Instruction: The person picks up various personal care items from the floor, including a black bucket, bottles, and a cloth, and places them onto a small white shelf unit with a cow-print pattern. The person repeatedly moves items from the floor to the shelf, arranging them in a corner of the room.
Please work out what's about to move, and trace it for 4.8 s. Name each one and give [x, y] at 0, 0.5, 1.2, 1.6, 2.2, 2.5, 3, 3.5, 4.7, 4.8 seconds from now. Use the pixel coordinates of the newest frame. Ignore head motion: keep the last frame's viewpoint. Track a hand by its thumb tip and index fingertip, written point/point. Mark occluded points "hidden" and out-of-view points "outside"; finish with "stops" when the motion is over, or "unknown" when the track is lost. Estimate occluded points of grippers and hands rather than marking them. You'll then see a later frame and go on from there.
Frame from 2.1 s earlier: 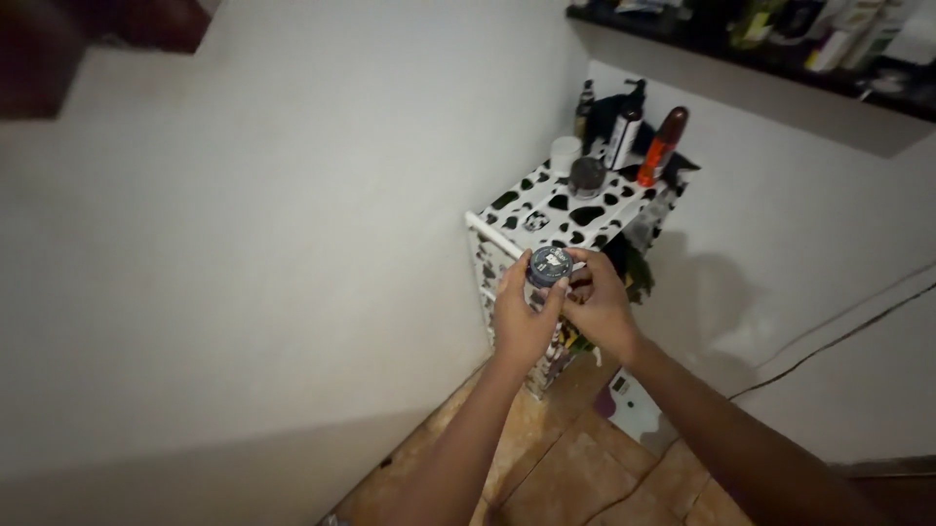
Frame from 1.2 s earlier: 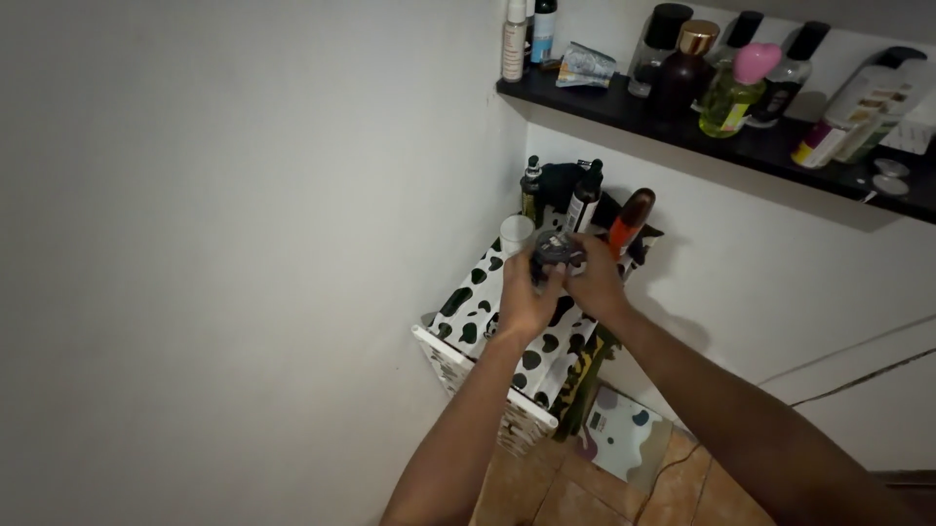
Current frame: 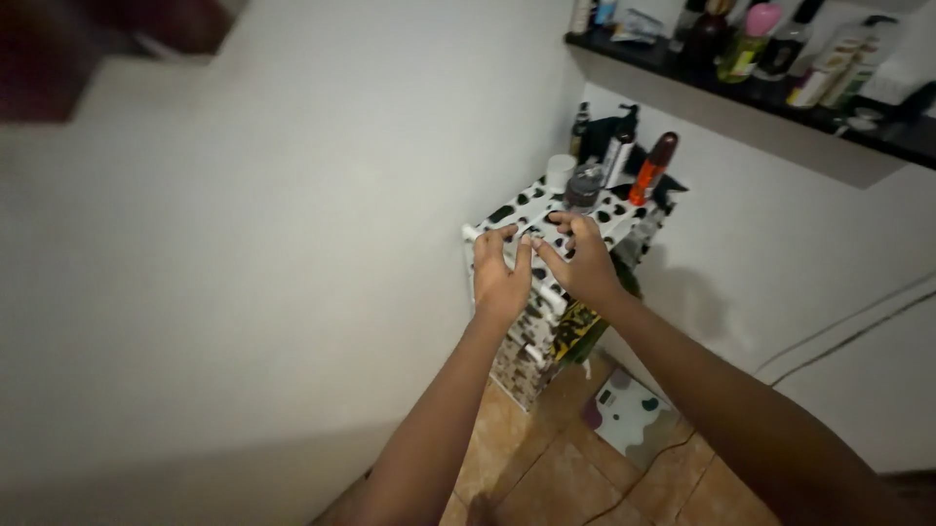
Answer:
clear cup holding dark combs: hidden outside outside outside outside outside outside [282, 479] [622, 281] [638, 276]
left hand: [527, 239]/[515, 229] [363, 353]/[366, 355] outside outside outside outside outside outside [619, 310]/[596, 274] [636, 301]/[617, 265]
right hand: [536, 244]/[552, 216] [428, 321]/[425, 310] [246, 512]/[249, 490] outside outside outside outside outside/[239, 494] [611, 305]/[644, 263] [629, 297]/[662, 256]

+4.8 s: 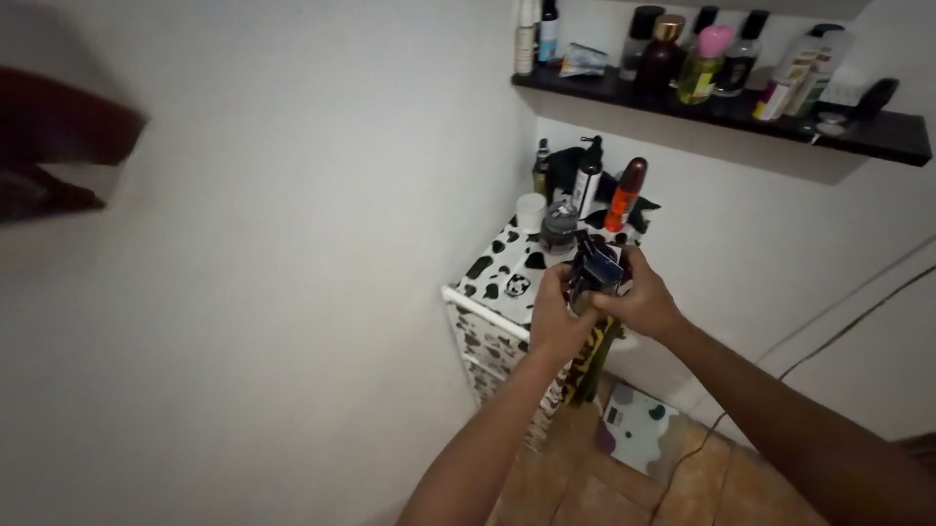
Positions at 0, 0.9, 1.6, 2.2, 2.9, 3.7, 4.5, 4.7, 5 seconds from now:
clear cup holding dark combs: [595, 273] [602, 240] [565, 309] stops
left hand: [599, 302]/[570, 268] [596, 263]/[578, 236] [558, 278]/[548, 276] [410, 404]/[411, 414] outside outside outside outside outside
right hand: [591, 299]/[614, 249] [589, 263]/[626, 224] [610, 249]/[636, 221] [467, 354]/[468, 350] outside outside outside outside outside

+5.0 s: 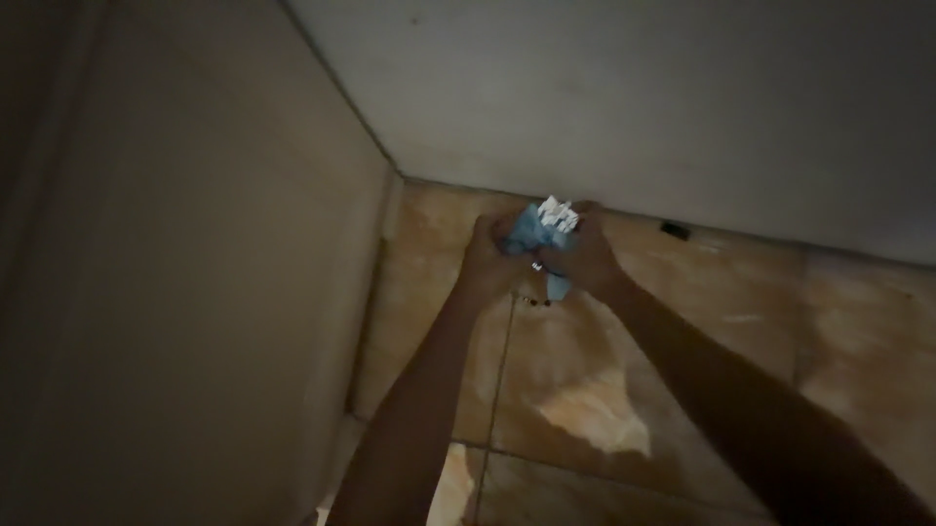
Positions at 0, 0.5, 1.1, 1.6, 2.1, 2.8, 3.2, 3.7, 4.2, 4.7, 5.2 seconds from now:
blue cloth bundled with glasses, headband and foil pack: [540, 234] [670, 238] hidden hidden hidden hidden hidden hidden hidden hidden hidden
left hand: [533, 247]/[512, 216] [625, 212]/[610, 216] unknown
right hand: [542, 255]/[572, 213] [649, 263]/[713, 197] unknown

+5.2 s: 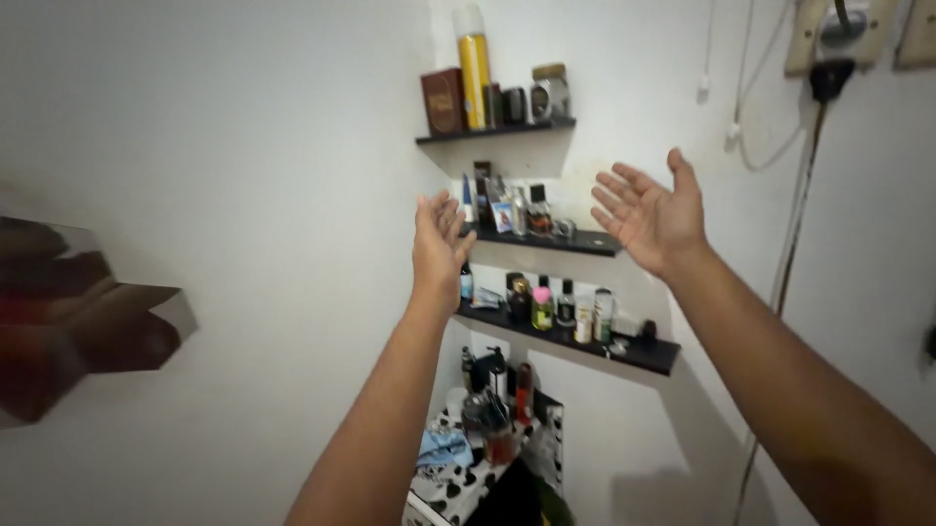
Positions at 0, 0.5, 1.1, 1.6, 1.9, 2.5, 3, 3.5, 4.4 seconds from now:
left hand: [420, 201]/[443, 193] [434, 263]/[448, 244] [447, 440]/[451, 421] outside outside outside outside outside outside
right hand: [673, 150]/[609, 165] [636, 183]/[573, 193] [598, 335]/[555, 354] [597, 441]/[558, 462] [589, 509]/[554, 523] outside outside outside [561, 493]/outside

